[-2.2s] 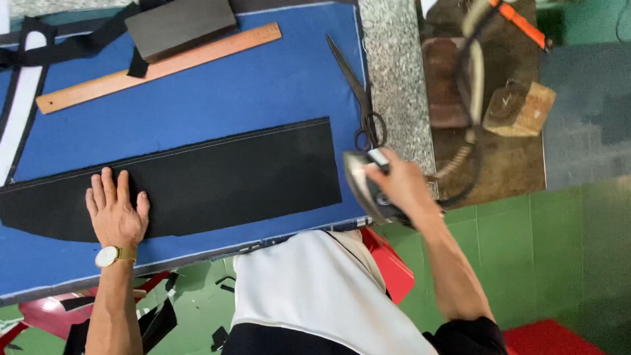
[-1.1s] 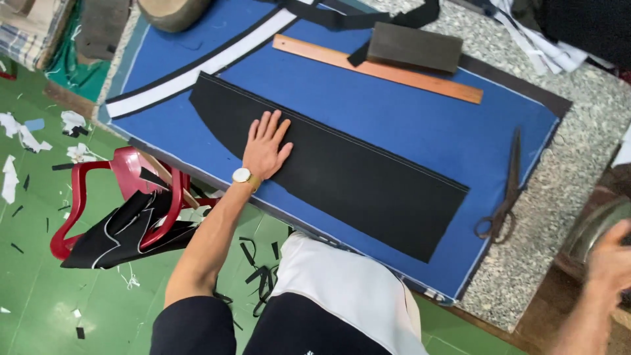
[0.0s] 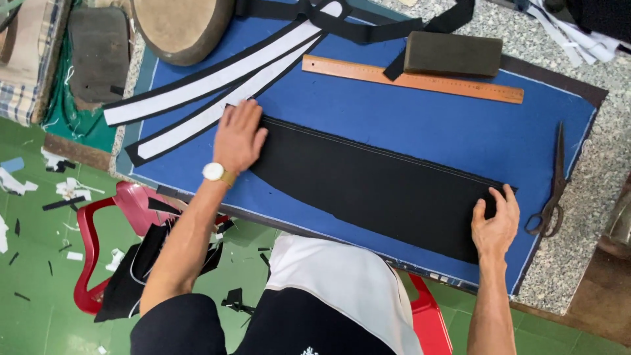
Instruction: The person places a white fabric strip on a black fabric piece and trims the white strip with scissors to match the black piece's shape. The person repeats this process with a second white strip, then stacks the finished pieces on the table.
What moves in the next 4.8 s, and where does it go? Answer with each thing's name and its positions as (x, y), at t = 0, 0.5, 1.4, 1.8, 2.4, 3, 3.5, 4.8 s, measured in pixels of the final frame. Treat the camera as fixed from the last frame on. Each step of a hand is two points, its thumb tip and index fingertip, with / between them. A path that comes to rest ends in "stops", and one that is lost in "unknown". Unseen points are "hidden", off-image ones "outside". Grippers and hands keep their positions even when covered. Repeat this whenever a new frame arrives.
large black fabric piece: (370, 187) (367, 181) (355, 181) (345, 173) (363, 166) stops
white fabric strip with black border: (227, 75) (227, 75) (227, 75) (215, 65) (224, 54) (293, 103) (434, 207) (365, 193)
white fabric strip with black border: (237, 97) (237, 87) (210, 84) (209, 83) (250, 75) stops
left hand: (265, 126)/(255, 104) (262, 116)/(239, 92) (227, 121)/(224, 120) (201, 105)/(189, 92) (212, 68)/(209, 62) (222, 124)/(205, 100) (342, 232)/(355, 207) (234, 146)/(223, 128)
right hand: (483, 201)/(492, 189) (464, 185)/(471, 172) (478, 170)/(477, 169) (469, 173)/(476, 163) (468, 204)/(469, 198) (370, 224)/(337, 218) (462, 183)/(458, 173) (477, 217)/(487, 220)

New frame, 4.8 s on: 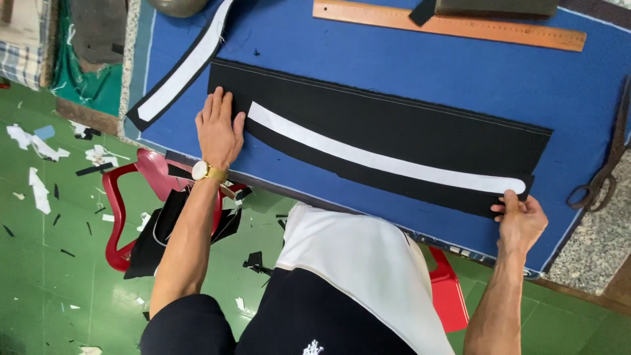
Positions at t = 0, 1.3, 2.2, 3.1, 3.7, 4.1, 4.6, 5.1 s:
white fabric strip with black border: (380, 163) (378, 169) (367, 167) (369, 169) (364, 169) (362, 168) (400, 177) (400, 177)
large dark tailor's scissors: (613, 158) (613, 158) (613, 158) (613, 158) (613, 158) (617, 156) outside (596, 235)
left hand: (239, 112)/(227, 91) (295, 152)/(287, 124) (297, 163)/(290, 133) (296, 165)/(288, 135) (302, 167)/(292, 136) (370, 194)/(360, 171) (413, 216)/(399, 196) (457, 238)/(448, 226)
right hand: (509, 191)/(521, 193) (512, 198)/(513, 200) (506, 204)/(509, 207) (507, 206)/(511, 211) (547, 210)/(556, 209) (590, 196)/(597, 183) (617, 201)/outside outside/(597, 244)

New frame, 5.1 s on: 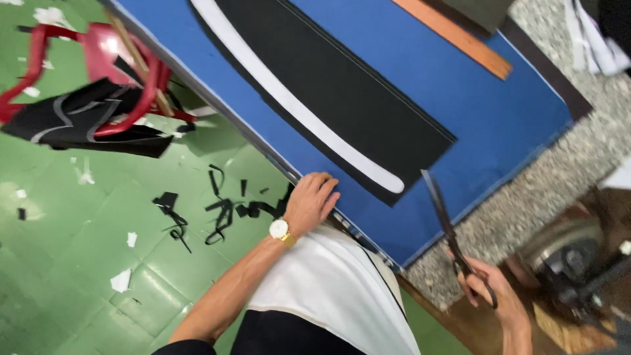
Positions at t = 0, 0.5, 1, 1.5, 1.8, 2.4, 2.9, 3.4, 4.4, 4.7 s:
large dark tailor's scissors: (451, 237) (449, 249) (442, 231) (439, 228) (436, 225) (434, 223) (432, 223) (431, 222) (401, 201) (394, 196)
thin black fabric offcut: hidden hidden hidden hidden hidden (386, 195) (384, 195) (384, 194) (370, 191) (367, 190)
left hand: (338, 191)/(336, 179) (374, 208)/(372, 206) (399, 203)/(398, 211) (395, 201)/(394, 209) (395, 200)/(394, 209) (394, 200)/(395, 208) (394, 200)/(394, 209) (393, 201)/(394, 209) (383, 211)/(383, 217) (382, 212)/(380, 220)
right hand: (465, 271)/(450, 248) (470, 280)/(461, 259) (463, 260)/(454, 241) (461, 260)/(454, 240) (457, 258)/(452, 237) (454, 256)/(450, 235) (449, 254)/(444, 234) (450, 254)/(447, 237) (419, 228)/(417, 217) (408, 223)/(408, 211)

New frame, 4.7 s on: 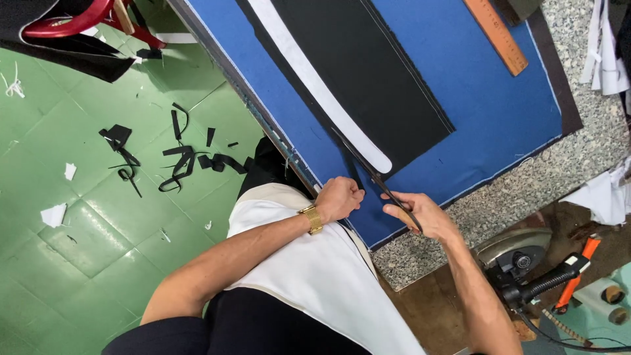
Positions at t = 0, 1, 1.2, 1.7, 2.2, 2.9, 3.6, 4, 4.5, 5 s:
large dark tailor's scissors: (378, 180) (357, 155) (349, 147) (335, 130) (327, 121) (320, 114) (303, 92) (297, 85) (284, 68) (267, 42)
thin black fabric offcut: (352, 170) (342, 159) (338, 153) (332, 148) (326, 153) (323, 142) (322, 137) (320, 134) (317, 127) (310, 117)
left hand: (361, 194)/(358, 202) (353, 195)/(343, 200) (353, 196)/(342, 199) (349, 198)/(338, 201) (275, 89)/(277, 102) (289, 76)/(290, 81) (288, 77)/(289, 82) (286, 81)/(288, 87) (281, 85)/(284, 91) (279, 84)/(280, 91)
right hand: (387, 210)/(387, 198) (363, 179)/(361, 177) (356, 172)/(354, 174) (342, 152)/(344, 161) (335, 138)/(337, 153) (326, 131)/(331, 148) (311, 108)/(314, 126) (307, 102)/(309, 121) (290, 85)/(297, 106) (274, 59)/(286, 87)

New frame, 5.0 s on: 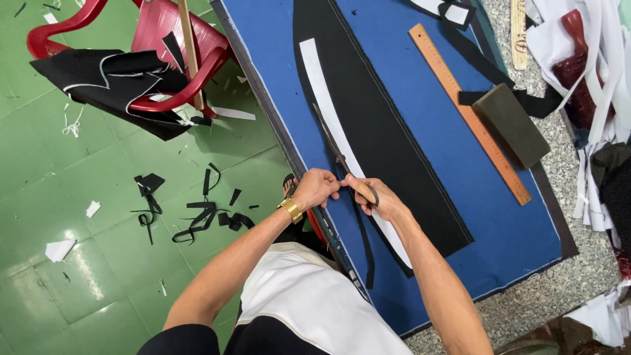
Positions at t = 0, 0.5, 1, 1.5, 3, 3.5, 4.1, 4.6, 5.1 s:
large dark tailor's scissors: (340, 160) (331, 140) (325, 126) (318, 111) (459, 320) (458, 316) (460, 301) (454, 294) (449, 286)
thin black fabric offcut: (359, 215) (357, 207) (354, 200) (346, 185) (203, 150) stops
left hand: (338, 186)/(338, 191) (336, 188)/(337, 191) (337, 190)/(337, 192) (337, 189)/(337, 192) (369, 220)/(373, 203) (376, 222)/(378, 209) (373, 220)/(377, 208) (370, 219)/(376, 207) (367, 218)/(374, 205)
right hand: (345, 174)/(347, 192) (338, 152)/(335, 170) (332, 135)/(326, 156) (325, 119)/(318, 140) outside/(451, 335) (469, 350)/(460, 331) (469, 336)/(467, 313) (461, 328)/(461, 311) (454, 317)/(457, 303)

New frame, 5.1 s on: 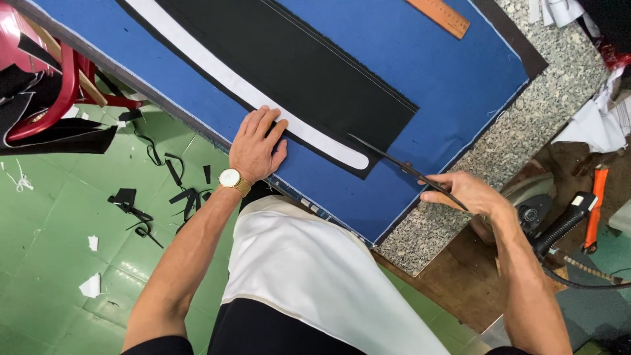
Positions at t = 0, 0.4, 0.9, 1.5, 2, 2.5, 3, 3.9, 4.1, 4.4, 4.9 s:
large dark tailor's scissors: (408, 169) (393, 160) (390, 159) (373, 151) (353, 141) (333, 130) (323, 125) (291, 103) (287, 98) (277, 92) (259, 80)
left hand: (287, 139)/(288, 121) (287, 139)/(288, 121) (285, 139)/(287, 122) (285, 139)/(287, 121) (284, 138)/(285, 120) (282, 139)/(284, 120) (282, 139)/(283, 120) (183, 62)/(177, 43) stops
right hand: (419, 199)/(424, 182) (406, 191)/(414, 173) (399, 186)/(408, 171) (382, 179)/(387, 166) (361, 169)/(368, 155) (340, 161)/(350, 148) (328, 154)/(339, 142) (292, 133)/(309, 123) (290, 132)/(305, 122) (279, 122)/(295, 116) (262, 110)/(279, 108)

